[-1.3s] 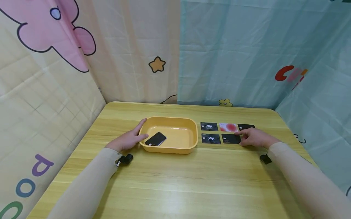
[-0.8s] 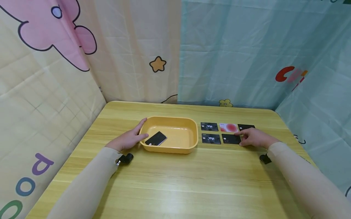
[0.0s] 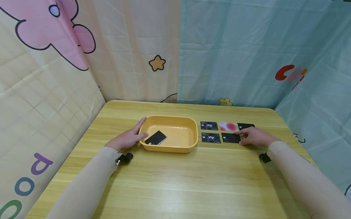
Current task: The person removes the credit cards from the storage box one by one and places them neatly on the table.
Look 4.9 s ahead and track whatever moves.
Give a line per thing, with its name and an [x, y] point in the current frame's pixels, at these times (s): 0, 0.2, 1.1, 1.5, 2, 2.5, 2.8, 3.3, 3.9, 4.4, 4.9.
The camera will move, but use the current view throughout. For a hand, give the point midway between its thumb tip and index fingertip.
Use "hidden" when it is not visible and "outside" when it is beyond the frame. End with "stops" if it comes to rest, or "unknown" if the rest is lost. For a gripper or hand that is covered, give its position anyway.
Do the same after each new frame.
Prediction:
right hand: [236, 140] [236, 140] [236, 139] [236, 139] [229, 125] [203, 112] [183, 114] [163, 123] [158, 130] [158, 137] [160, 139]

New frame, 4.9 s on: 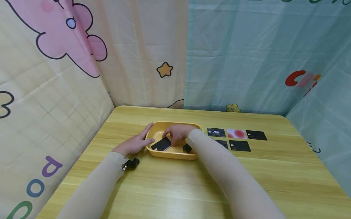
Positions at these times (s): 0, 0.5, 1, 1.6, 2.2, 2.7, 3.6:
plain black credit card: [161, 145] [161, 145] [161, 145] [161, 145] [162, 145] [161, 144] [167, 133]
right hand: [166, 144] [166, 144] [166, 144] [166, 144] [166, 144] [166, 143] [172, 131]

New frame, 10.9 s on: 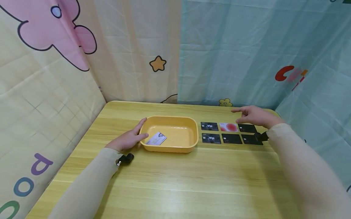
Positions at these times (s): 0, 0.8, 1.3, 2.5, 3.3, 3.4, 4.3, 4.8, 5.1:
right hand: [232, 118] [189, 114] [170, 120] [157, 135] [159, 139] stops

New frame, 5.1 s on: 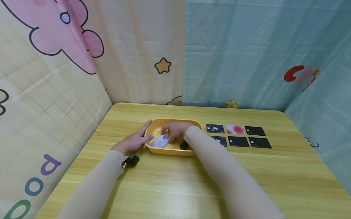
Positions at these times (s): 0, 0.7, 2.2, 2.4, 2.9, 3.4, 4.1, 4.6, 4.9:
pale lavender credit card: [160, 142] [160, 141] [164, 133] [168, 127] [199, 123] [218, 141] [218, 153] stops
right hand: [164, 141] [165, 140] [169, 130] [175, 124] [208, 123] [229, 144] [226, 155] stops

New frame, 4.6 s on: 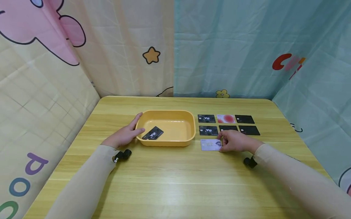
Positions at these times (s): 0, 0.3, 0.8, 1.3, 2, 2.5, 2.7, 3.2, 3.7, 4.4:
right hand: [218, 147] [217, 147] [217, 147] [217, 147] [217, 143] [200, 119] [188, 115] [164, 118] [157, 123] [157, 134]

